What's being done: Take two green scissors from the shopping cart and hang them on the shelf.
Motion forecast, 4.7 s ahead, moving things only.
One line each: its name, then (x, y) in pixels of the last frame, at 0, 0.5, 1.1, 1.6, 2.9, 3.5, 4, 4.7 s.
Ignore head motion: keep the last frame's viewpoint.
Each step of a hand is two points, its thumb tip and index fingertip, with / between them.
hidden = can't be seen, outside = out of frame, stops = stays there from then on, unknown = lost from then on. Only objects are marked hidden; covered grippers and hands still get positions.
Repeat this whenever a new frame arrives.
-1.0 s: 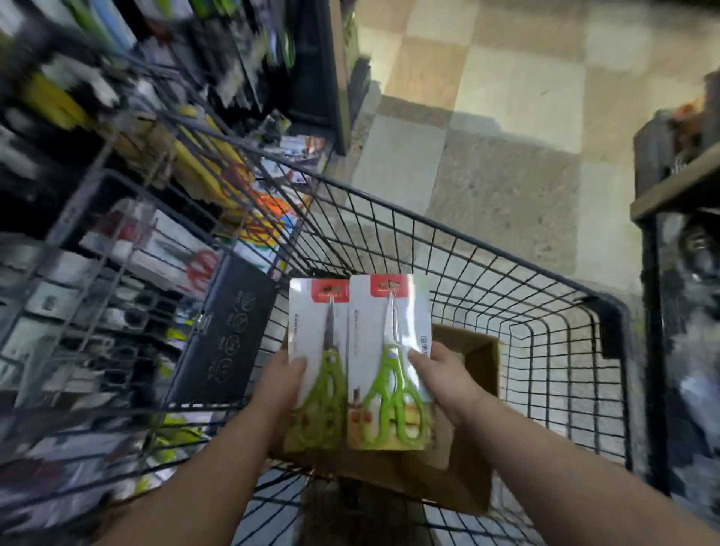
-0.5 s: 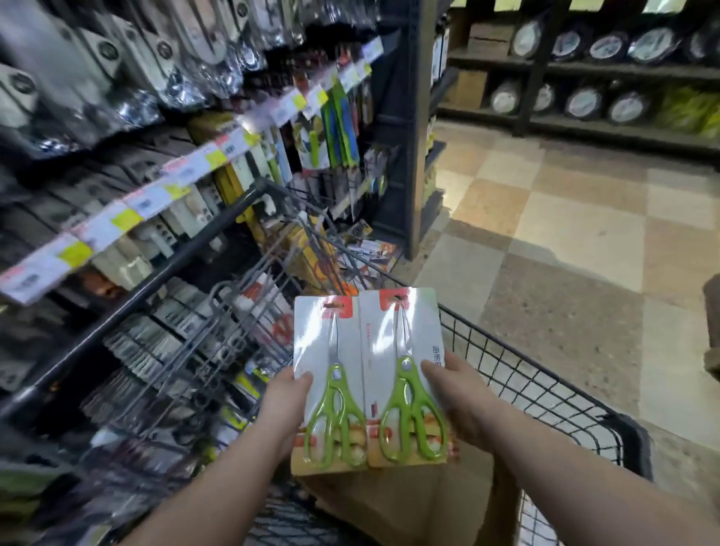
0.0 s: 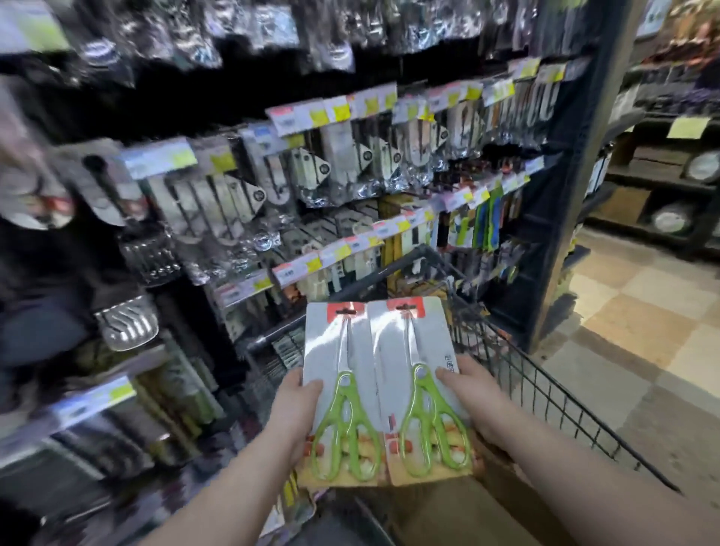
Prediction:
packaged green scissors: (343, 394) outside hidden outside outside outside outside outside
packaged green scissors: (421, 390) outside outside outside outside hidden hidden hidden
left hand: (317, 383)/(324, 374) outside unknown
right hand: (434, 369)/(430, 362) (60, 530)/(51, 525) outside outside outside outside outside outside

